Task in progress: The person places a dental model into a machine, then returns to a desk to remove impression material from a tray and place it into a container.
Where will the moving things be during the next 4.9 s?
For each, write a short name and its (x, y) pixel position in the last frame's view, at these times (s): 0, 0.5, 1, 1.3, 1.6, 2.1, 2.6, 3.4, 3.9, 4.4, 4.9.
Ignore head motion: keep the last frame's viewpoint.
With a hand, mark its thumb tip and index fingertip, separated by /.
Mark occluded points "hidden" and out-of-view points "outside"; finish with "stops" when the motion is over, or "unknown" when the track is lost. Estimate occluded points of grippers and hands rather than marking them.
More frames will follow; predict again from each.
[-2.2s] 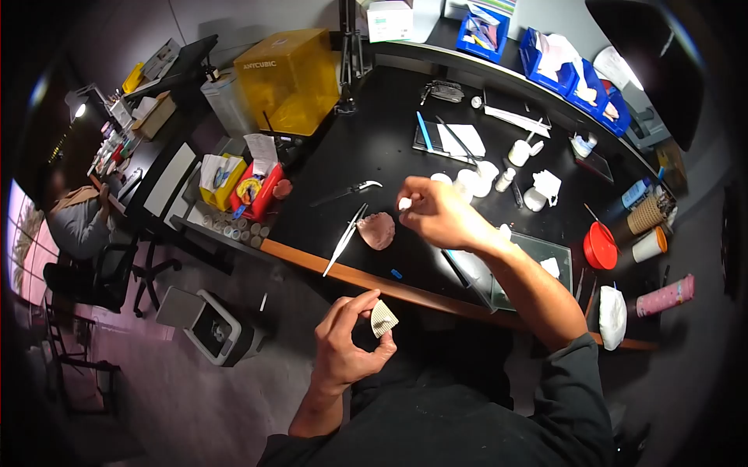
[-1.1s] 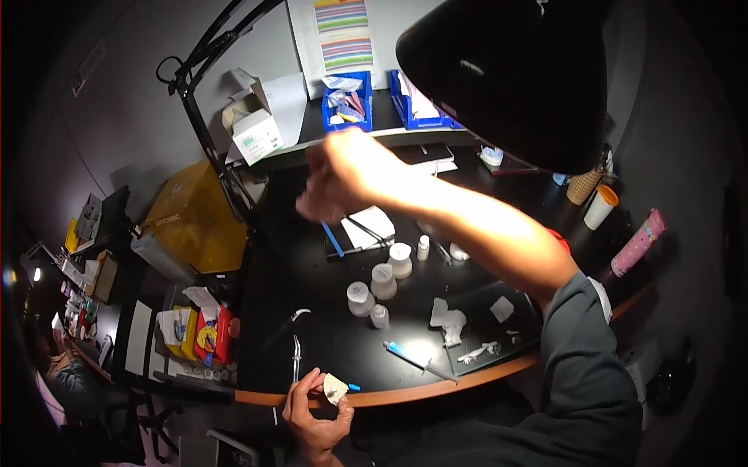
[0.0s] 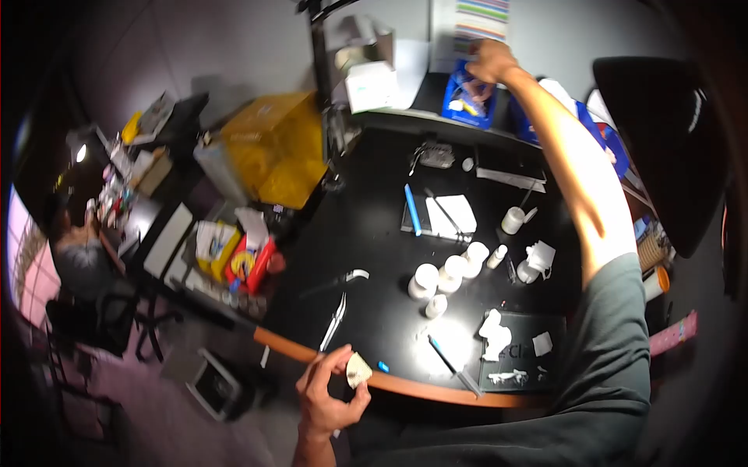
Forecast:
cream honeycomb firing tray: (358, 370) (360, 402) (383, 409) (404, 419) (418, 441) (381, 414) (132, 424) hidden hidden hidden hidden
left hand: (361, 382)/(347, 348) (358, 413)/(344, 386) (383, 424)/(377, 394) (408, 437)/(404, 409) (431, 458)/(419, 437) (376, 425)/(360, 399) (127, 432)/(86, 381) unknown
right hand: (468, 69)/(471, 57) (474, 190)/(450, 149) outside/(545, 452) outside outside/(513, 458) (447, 413)/(411, 388) (159, 356)/(156, 388) unknown

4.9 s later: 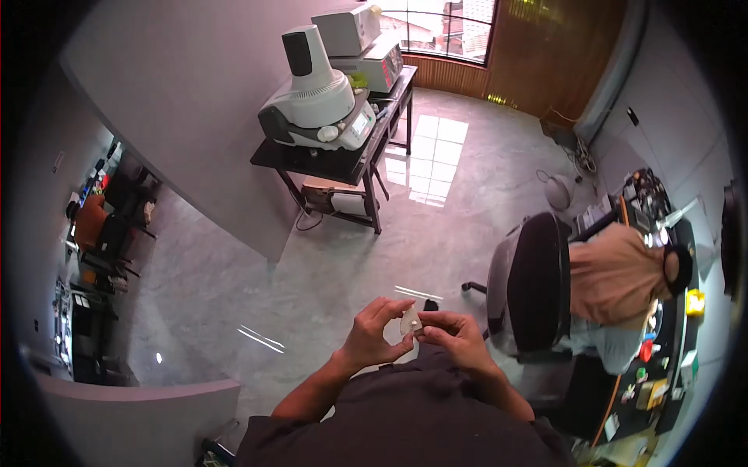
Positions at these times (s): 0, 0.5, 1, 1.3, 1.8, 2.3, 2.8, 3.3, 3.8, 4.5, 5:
cream honeycomb firing tray: (410, 322) (427, 169) (418, 86) (403, 66) (379, 54) (374, 58) stops
left hand: (411, 331)/(414, 299) (432, 163)/(422, 138) (418, 80)/(414, 66) (405, 63)/(398, 53) (384, 51)/(374, 46) (379, 55)/(367, 51) (381, 52)/(367, 51) (390, 78)/(393, 84) (401, 75)/(398, 78) (394, 80)/(390, 91) (386, 88)/(382, 97)
right hand: (429, 328)/(419, 314) (442, 165)/(432, 161) (425, 79)/(421, 79) (427, 69)/(424, 69) (434, 48)/(430, 50) (431, 47)/(428, 49) (430, 48)/(427, 50) (398, 63)/(402, 69) (386, 66)/(373, 72) (366, 83)/(365, 81) (359, 86)/(358, 84)

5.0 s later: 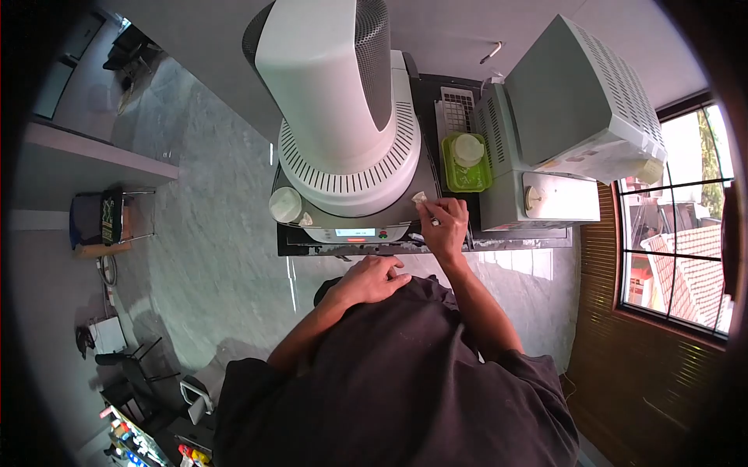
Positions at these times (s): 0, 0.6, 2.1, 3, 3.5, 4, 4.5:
left hand: (409, 279)/(400, 267) (407, 272)/(399, 259) (410, 265)/(410, 253) (351, 309)/(350, 303) (204, 353)/(204, 349) (138, 352)/(138, 349) (106, 362)/(107, 362)
right hand: (424, 207)/(427, 204) (423, 204)/(430, 197) (440, 194)/(435, 193) (373, 292)/(373, 296) (222, 334)/(226, 333) (144, 339)/(148, 339) (102, 349)/(104, 348)

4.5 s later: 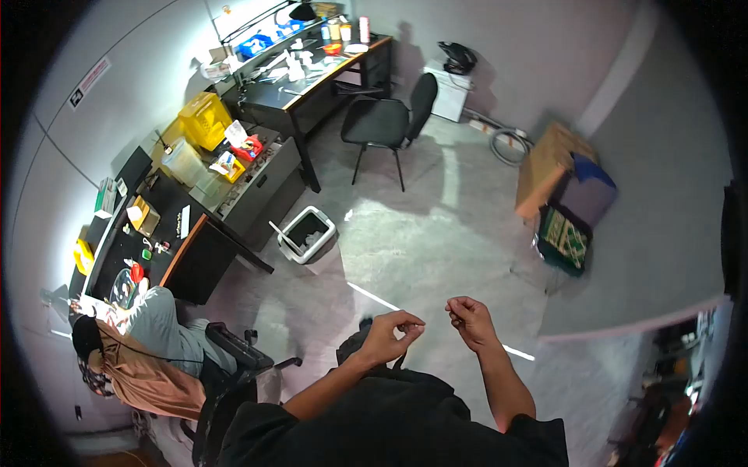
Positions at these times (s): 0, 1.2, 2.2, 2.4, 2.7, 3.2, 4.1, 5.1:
left hand: (422, 330)/(422, 324) (338, 67)/(337, 62) (288, 68)/(288, 67) (287, 68)/(287, 68) (287, 72)/(287, 73) (286, 76)/(286, 77) (287, 77)/(286, 78) (285, 71)/(285, 71)
right hand: (453, 301)/(449, 303) (341, 68)/(339, 70) (292, 70)/(292, 71) (292, 72)/(291, 73) (292, 76)/(292, 77) (296, 83)/(296, 84) (292, 58)/(291, 59) (342, 55)/(341, 55)

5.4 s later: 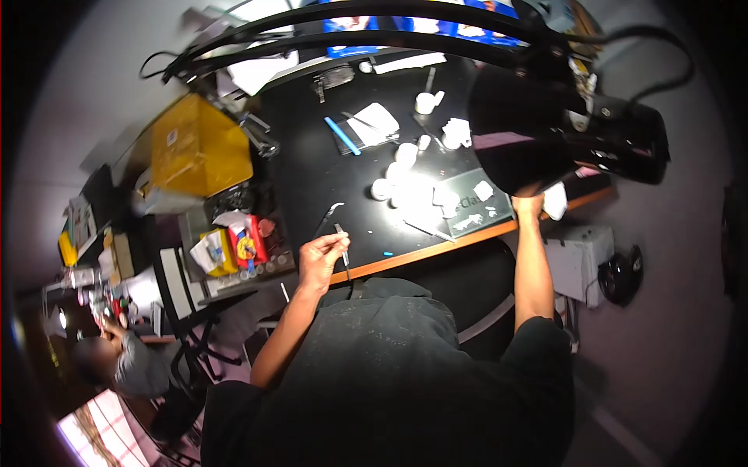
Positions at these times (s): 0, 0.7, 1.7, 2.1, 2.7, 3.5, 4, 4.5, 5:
small dental crown: (346, 239) (348, 249) (369, 241) (378, 237) (378, 244) (383, 254) (379, 255) (372, 251) (363, 236)
thin metal dental tool: hidden (526, 200) (455, 246) (427, 248) (412, 250) (398, 257) (394, 257) (387, 254) (388, 235)
left hand: (345, 244)/(345, 236) (349, 255)/(348, 247) (365, 245)/(363, 240) (381, 244)/(379, 238) (377, 246)/(375, 241) (381, 257)/(381, 252) (376, 256)/(376, 254) (371, 252)/(370, 249) (362, 236)/(361, 231)
right hand: (518, 184)/(525, 180) (531, 180)/(539, 178) (464, 237)/(458, 236) (421, 247)/(418, 248) (414, 254)/(417, 252) (399, 263)/(404, 259) (398, 262)/(400, 259) (391, 259)/(393, 253) (397, 241)/(396, 236)

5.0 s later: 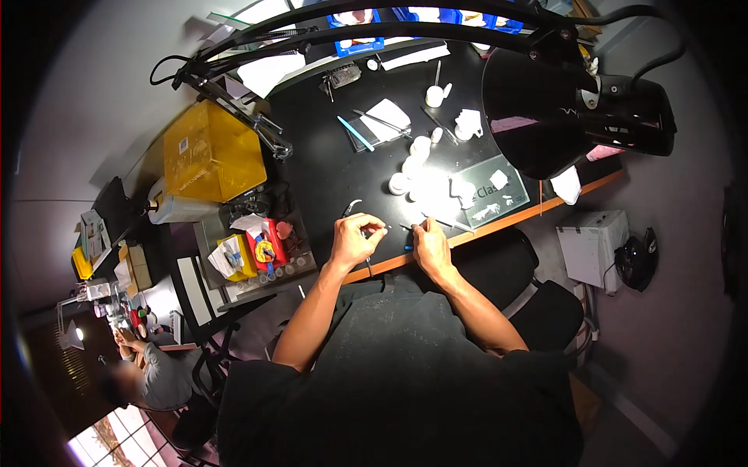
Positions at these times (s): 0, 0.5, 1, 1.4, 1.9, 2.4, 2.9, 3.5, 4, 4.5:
left hand: (384, 230)/(382, 226) (389, 232)/(388, 227) (386, 249)/(380, 237) (190, 455)/(160, 446) outside/(133, 458) (140, 442)/(118, 427) (129, 436)/(113, 421) (118, 412)/(108, 395) (122, 417)/(116, 398) (128, 325)/(133, 308)
right hand: (417, 234)/(416, 230) (392, 231)/(391, 226) (392, 240)/(390, 236) (399, 245)/(398, 243) (403, 248)/(403, 247) (412, 237)/(412, 236) (413, 233)/(414, 232) stops

